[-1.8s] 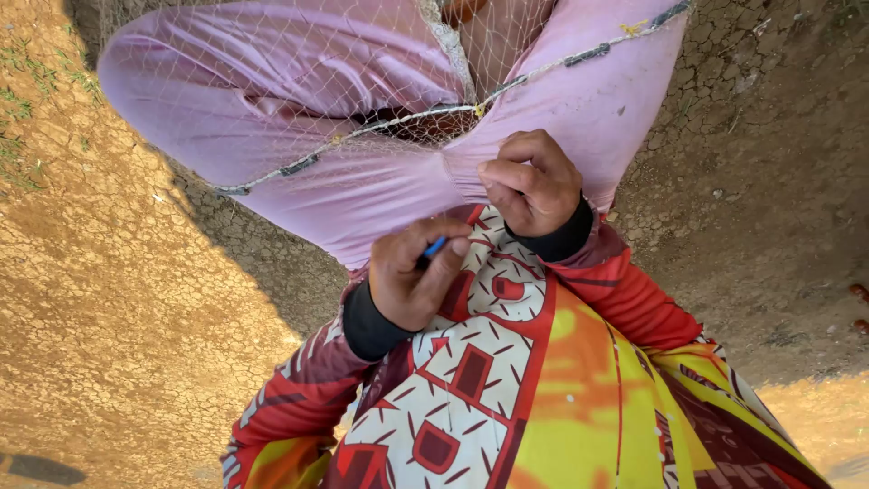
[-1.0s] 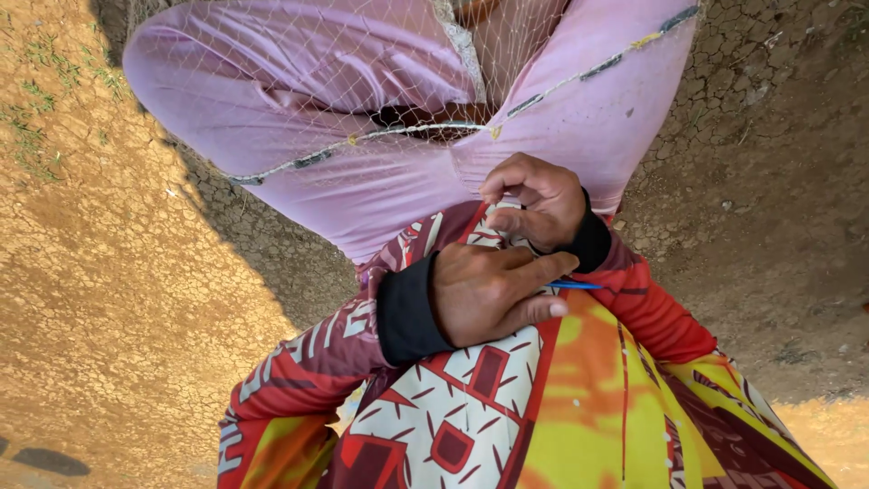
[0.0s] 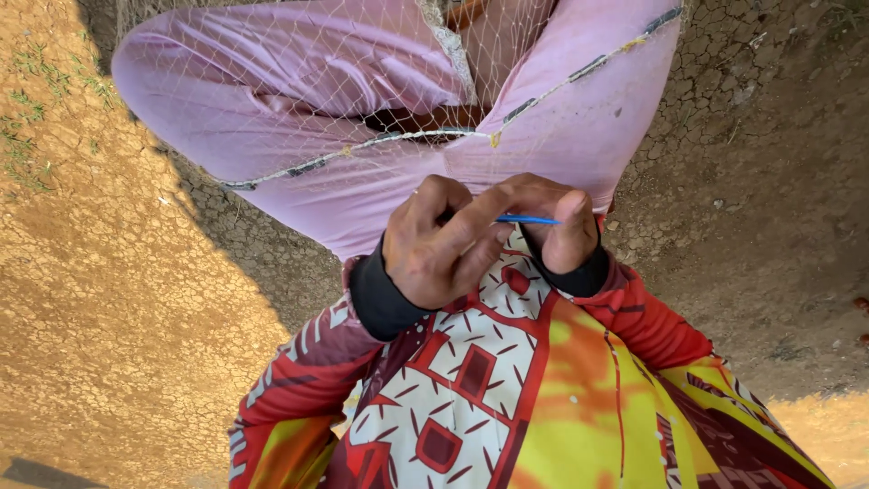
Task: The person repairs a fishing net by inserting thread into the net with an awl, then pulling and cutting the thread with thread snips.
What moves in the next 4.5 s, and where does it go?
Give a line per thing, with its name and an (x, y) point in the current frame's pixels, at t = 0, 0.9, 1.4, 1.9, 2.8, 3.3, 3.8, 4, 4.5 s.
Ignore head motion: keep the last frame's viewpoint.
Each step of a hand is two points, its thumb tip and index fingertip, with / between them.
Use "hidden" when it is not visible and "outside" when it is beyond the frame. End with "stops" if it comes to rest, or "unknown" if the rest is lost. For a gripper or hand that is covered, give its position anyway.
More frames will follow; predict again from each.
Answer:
blue netting needle (awl): (513, 219) (421, 225) (413, 277) (417, 291) (458, 325) (458, 204) (459, 188) stops
left hand: (502, 225)/(506, 198) (432, 237)/(429, 202) (409, 274)/(435, 263) (412, 288)/(438, 275) (443, 318)/(474, 305) (447, 200)/(432, 185) (467, 194)/(448, 178) (458, 196)/(442, 181) (466, 197)/(456, 181)
right hand: (592, 195)/(497, 210) (488, 189)/(485, 178) (492, 180)/(487, 180) (492, 178)/(488, 183) (480, 197)/(479, 199) (512, 197)/(509, 198) (514, 201)/(512, 200) (517, 199)/(512, 197) (510, 194)/(507, 193)

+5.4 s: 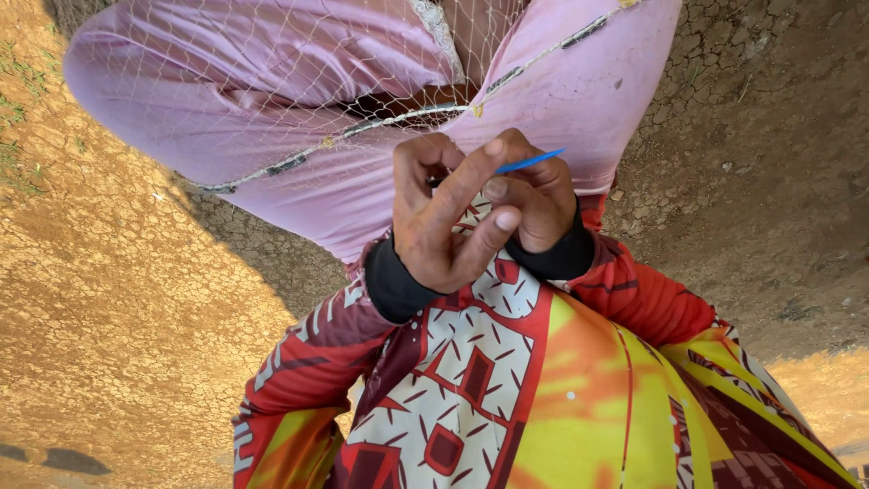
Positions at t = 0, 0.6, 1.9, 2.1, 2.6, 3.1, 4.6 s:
blue netting needle (awl): (513, 166) (282, 290) (397, 290) (412, 305) (512, 342) (541, 324) (442, 175)
left hand: (514, 208)/(501, 139) (311, 298)/(337, 290) (382, 288)/(406, 279) (400, 298)/(419, 285) (497, 313)/(501, 310) (515, 301)/(518, 301) (430, 185)/(427, 159)
right hand: (493, 180)/(491, 180) (470, 179)/(482, 179) (501, 218)/(495, 219) (469, 213)/(471, 197) (472, 214)/(465, 219) (480, 197)/(480, 199) (505, 168)/(494, 183)

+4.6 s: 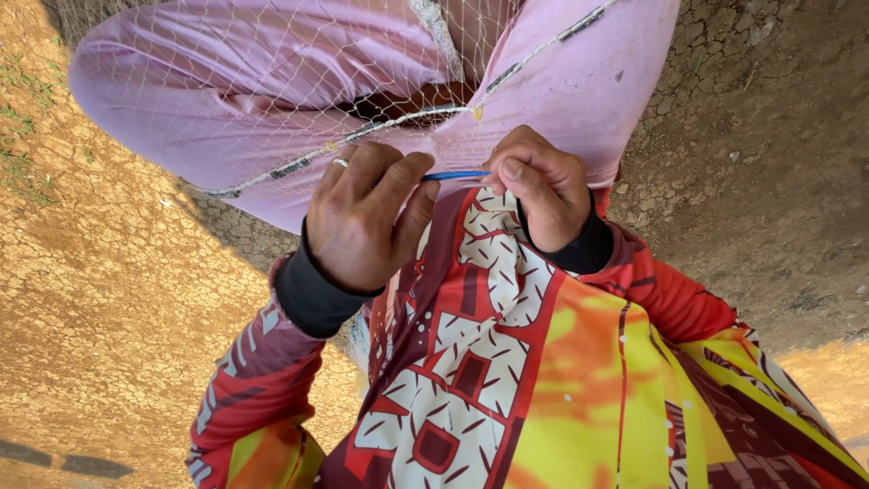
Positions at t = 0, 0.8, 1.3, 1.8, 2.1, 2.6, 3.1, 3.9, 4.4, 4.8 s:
blue netting needle (awl): (443, 175) (347, 297) (368, 247) (406, 266) (390, 267) (462, 299) (401, 268) (451, 338) (490, 395) (490, 395)
fishing net with weighted rope: (394, 79) (396, 67) (394, 72) (387, 76) (378, 74) (378, 74) (373, 56) (360, 22) (371, 41) (363, 49)
left hand: (431, 185)/(428, 159) (367, 312)/(380, 279) (388, 248)/(380, 220) (402, 261)/(421, 248) (393, 261)/(410, 252) (434, 287)/(457, 279) (391, 259)/(429, 253) (569, 387)/(608, 390) (365, 126)/(383, 103) (434, 124)/(438, 122)
right hand: (506, 167)/(496, 182) (516, 157)/(484, 152) (509, 160)/(482, 158) (490, 186)/(483, 184) (492, 188)/(488, 186) (489, 181)/(492, 180) (448, 135)/(456, 110) (488, 120)/(477, 96) (471, 107)/(494, 64) (471, 106)/(487, 79)

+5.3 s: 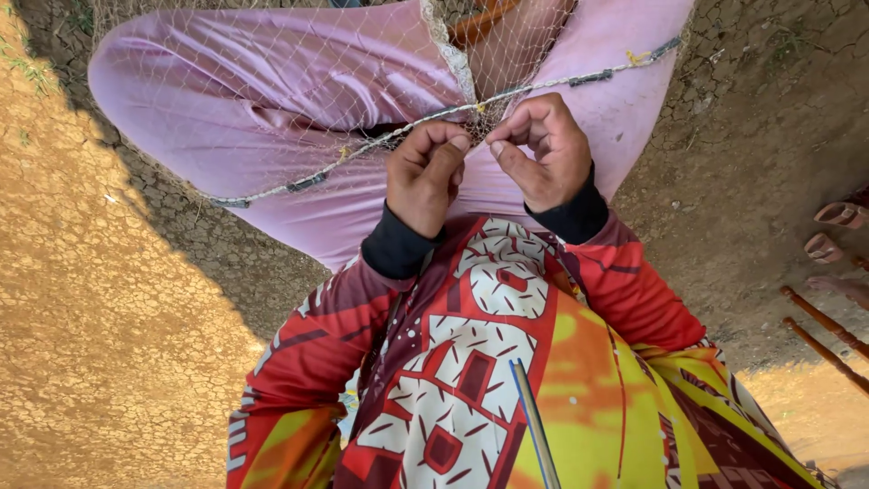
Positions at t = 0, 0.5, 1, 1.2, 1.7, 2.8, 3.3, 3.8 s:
blue-handled scissors: hidden hidden hidden hidden (715, 235) (434, 226) (469, 212) (477, 230)
fishing net with weighted rope: (399, 82) (393, 65) (390, 58) (385, 60) (393, 74) (367, 114) (372, 112) (392, 110)
left hand: (458, 139)/(464, 142) (441, 117)/(447, 110) (399, 107)/(415, 84) (379, 139)/(400, 117) (507, 238)/(519, 227) (453, 277)/(446, 232) (468, 259)/(478, 216) (463, 275)/(473, 217)
right hand: (494, 145)/(515, 126) (669, 149)/(687, 141) (628, 176)/(631, 169) (627, 182)/(631, 178) (753, 230)/(749, 232) (459, 121)/(471, 106) (496, 133)/(501, 128) (533, 161)/(522, 156)

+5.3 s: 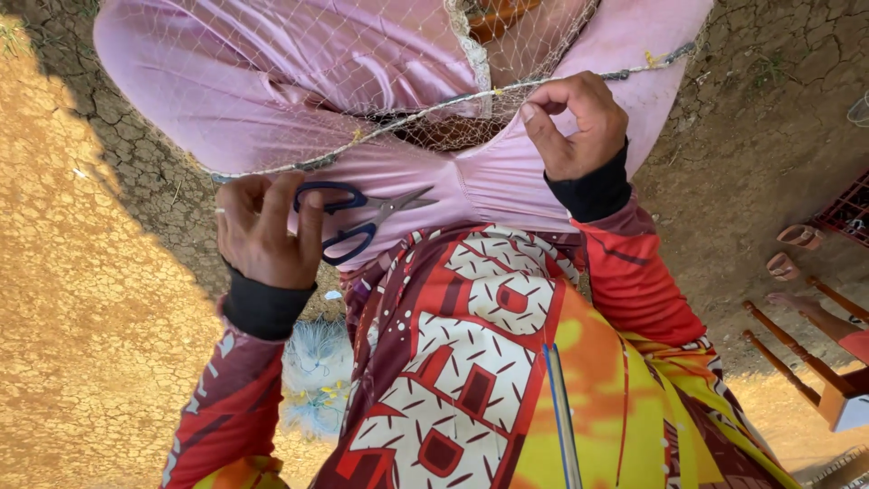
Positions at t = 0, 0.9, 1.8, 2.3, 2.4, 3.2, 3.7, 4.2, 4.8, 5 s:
blue netting needle (awl): (562, 417) (339, 118) (482, 97) (504, 164) (501, 157) (605, 406) (504, 150) (518, 158) (455, 211) (477, 226)
fishing net with weighted rope: (414, 71) (433, 53) (446, 44) (440, 46) (436, 45) (429, 50) (433, 58) stops
left hand: (316, 192)/(297, 176) (323, 112)/(338, 66) (477, 99)/(489, 78) (486, 155)/(506, 131) (516, 182)/(576, 144) (614, 399)/(633, 407) (509, 151)/(516, 137) (523, 172)/(535, 137) (469, 228)/(477, 202) (473, 233)/(491, 212)
right hand: (532, 106)/(537, 109) (515, 168)/(512, 156) (529, 182)/(526, 170) (523, 191)/(520, 181) (512, 196)/(505, 192) (506, 137)/(499, 136) (543, 141)/(528, 152) (537, 136)/(512, 147) (504, 158)/(506, 156) (523, 161)/(502, 164)

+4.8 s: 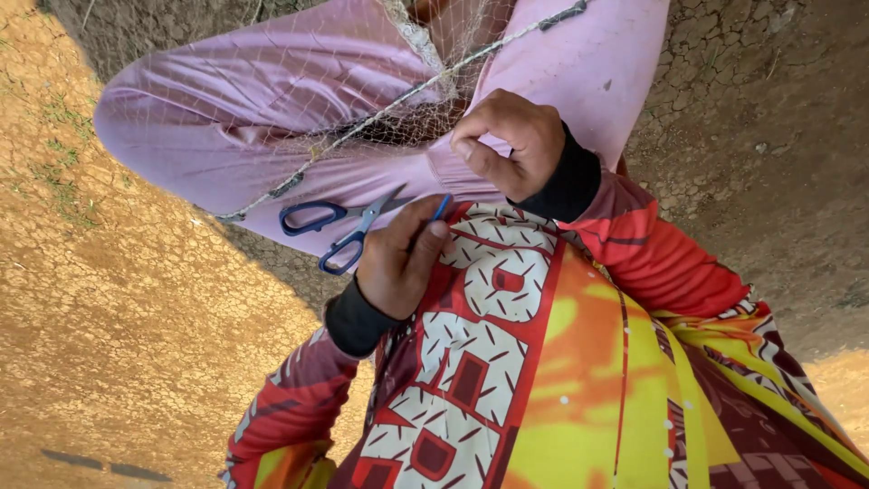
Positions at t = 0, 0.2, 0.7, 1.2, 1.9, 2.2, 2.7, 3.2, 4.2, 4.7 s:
blue netting needle (awl): (440, 211) (472, 218) hidden hidden hidden hidden (514, 266) (415, 177) (309, 267) (464, 281)
fishing net with weighted rope: (373, 75) (373, 73) (391, 77) (396, 75) (391, 76) (391, 78) (378, 76) (377, 74) (357, 69) (358, 80)
left hand: (443, 228)/(450, 200) (456, 230)/(471, 206) (456, 247)/(471, 223) (446, 242)/(469, 218) (448, 252)/(469, 234) (456, 253)/(472, 238) (488, 269)/(519, 252) (404, 180)/(400, 165) (314, 278)/(333, 258) (442, 287)/(458, 273)
right hand: (460, 150)/(465, 147) (478, 149)/(460, 157) (491, 184)/(471, 170) (479, 194)/(459, 181) (485, 191)/(465, 181) (484, 190)/(463, 184) (458, 191)/(465, 164) (483, 160)/(490, 79) (442, 165)/(461, 107) (450, 202)/(445, 208)

